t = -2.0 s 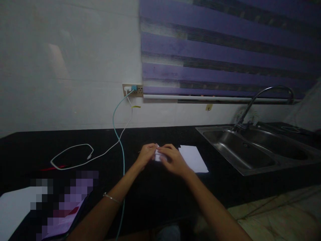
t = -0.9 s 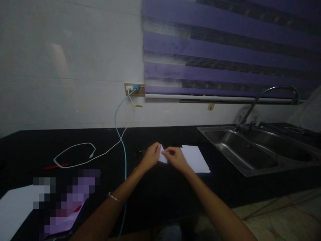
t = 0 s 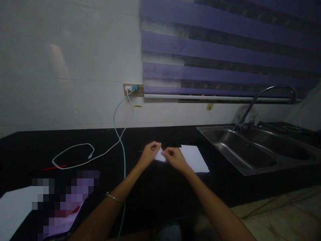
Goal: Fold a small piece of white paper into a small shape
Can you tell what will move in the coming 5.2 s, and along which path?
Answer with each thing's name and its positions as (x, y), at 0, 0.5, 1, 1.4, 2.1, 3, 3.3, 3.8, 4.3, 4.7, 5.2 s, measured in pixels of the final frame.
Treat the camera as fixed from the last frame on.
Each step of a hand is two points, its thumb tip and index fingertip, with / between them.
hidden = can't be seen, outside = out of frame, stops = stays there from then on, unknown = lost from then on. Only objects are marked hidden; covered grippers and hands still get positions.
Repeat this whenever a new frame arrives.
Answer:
small folded white paper: (160, 155) (160, 153) (161, 149) (162, 147) (161, 147) (159, 145) (159, 146) (164, 146) stops
left hand: (162, 145)/(161, 150) (163, 147)/(162, 151) (161, 144)/(160, 150) (161, 145)/(159, 150) (159, 144)/(158, 150) (157, 141)/(157, 145) (157, 142)/(157, 143) (161, 145)/(162, 145) (163, 148)/(162, 150) (165, 150)/(164, 150) (165, 151)/(159, 152)
right hand: (162, 152)/(163, 157) (163, 151)/(162, 154) (164, 149)/(164, 153) (165, 148)/(165, 152) (166, 149)/(165, 151) (165, 149)/(160, 146) (166, 148)/(161, 145) (167, 146)/(165, 142) (168, 144)/(167, 139) (167, 145)/(164, 143) (167, 145)/(163, 142)

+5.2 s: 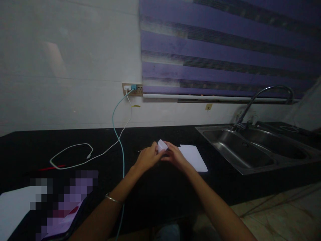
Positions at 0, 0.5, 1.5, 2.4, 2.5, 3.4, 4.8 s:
left hand: (164, 151)/(158, 151) (161, 148)/(159, 151) (164, 150)/(160, 148) (158, 143)/(159, 150) (155, 140)/(158, 149) (162, 148)/(160, 154) unknown
right hand: (166, 145)/(162, 142) (166, 145)/(162, 145) (163, 148)/(159, 147) (165, 148)/(167, 149) (165, 148)/(167, 149) (167, 146)/(167, 151) (164, 149)/(165, 149)

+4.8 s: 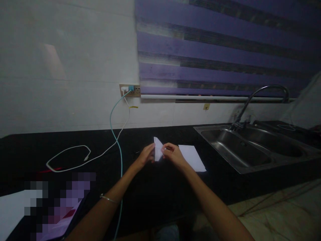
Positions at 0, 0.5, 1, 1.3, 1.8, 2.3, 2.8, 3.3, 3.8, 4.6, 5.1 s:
small folded white paper: (158, 149) (156, 151) (158, 153) (159, 152) (158, 161) (157, 156) (155, 156) (154, 155) stops
right hand: (162, 150)/(163, 149) (160, 151)/(162, 152) (162, 150)/(164, 146) (163, 148)/(164, 147) (160, 154)/(159, 154) (156, 166)/(155, 152) (158, 162)/(155, 157) (160, 160)/(155, 158) (162, 158)/(156, 154) (163, 156)/(157, 154) (164, 156)/(158, 155)

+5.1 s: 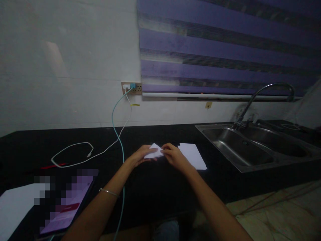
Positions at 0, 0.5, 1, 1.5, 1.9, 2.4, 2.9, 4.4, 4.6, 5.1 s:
small folded white paper: (154, 151) (153, 152) (154, 155) (156, 150) (159, 148) (161, 146) stops
left hand: (158, 150)/(159, 151) (159, 152)/(159, 152) (161, 151)/(161, 156) (158, 148)/(158, 138) (157, 155)/(159, 150) (156, 150)/(159, 144) (156, 150)/(161, 144) (153, 146)/(155, 142) (153, 147)/(155, 145) (156, 150)/(157, 146)
right hand: (165, 154)/(159, 153) (164, 155)/(159, 154) (162, 154)/(161, 155) (164, 151)/(163, 152) (166, 148)/(165, 149) (167, 146)/(167, 148) (169, 145)/(168, 147) stops

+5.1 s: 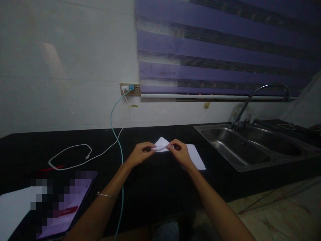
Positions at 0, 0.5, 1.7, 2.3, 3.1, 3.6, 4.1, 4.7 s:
small folded white paper: (161, 145) (160, 146) (160, 148) (158, 154) (160, 150) (160, 149) (159, 154) (158, 150)
left hand: (155, 151)/(156, 147) (154, 147)/(154, 149) (155, 148)/(155, 146) (160, 155)/(161, 156) (158, 155)/(159, 158) (155, 153)/(155, 157) (158, 155)/(160, 157) (159, 151)/(159, 153)
right hand: (168, 146)/(168, 147) (167, 147)/(166, 147) (166, 149)/(166, 147) (165, 150)/(164, 151) (164, 150)/(165, 155) (167, 146)/(165, 152) (165, 149)/(167, 158) (162, 152)/(160, 151)

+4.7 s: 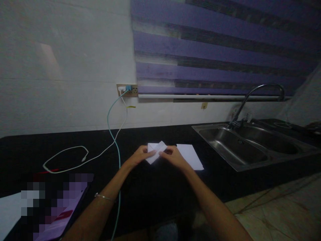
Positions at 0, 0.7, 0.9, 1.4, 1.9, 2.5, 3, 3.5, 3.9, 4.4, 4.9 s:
small folded white paper: (155, 151) (159, 152) (160, 152) (159, 150) (159, 151) (162, 154) (162, 154) (161, 158) (162, 155) (164, 151) (161, 155)
left hand: (156, 152)/(157, 154) (159, 149)/(161, 156) (158, 148)/(158, 152) (161, 152)/(162, 154) (161, 152)/(162, 157) (163, 154)/(163, 161) (164, 156)/(164, 163) (163, 153)/(160, 161) (162, 155)/(158, 163) (163, 155)/(157, 165) (162, 152)/(161, 158)
right hand: (160, 153)/(158, 152) (159, 153)/(156, 150) (159, 152)/(157, 153) (160, 151)/(158, 151) (162, 148)/(164, 141) (163, 146)/(162, 148) (164, 145)/(162, 149) (162, 147)/(160, 149) (164, 145)/(161, 147) (165, 143)/(163, 145) (163, 146)/(161, 149)

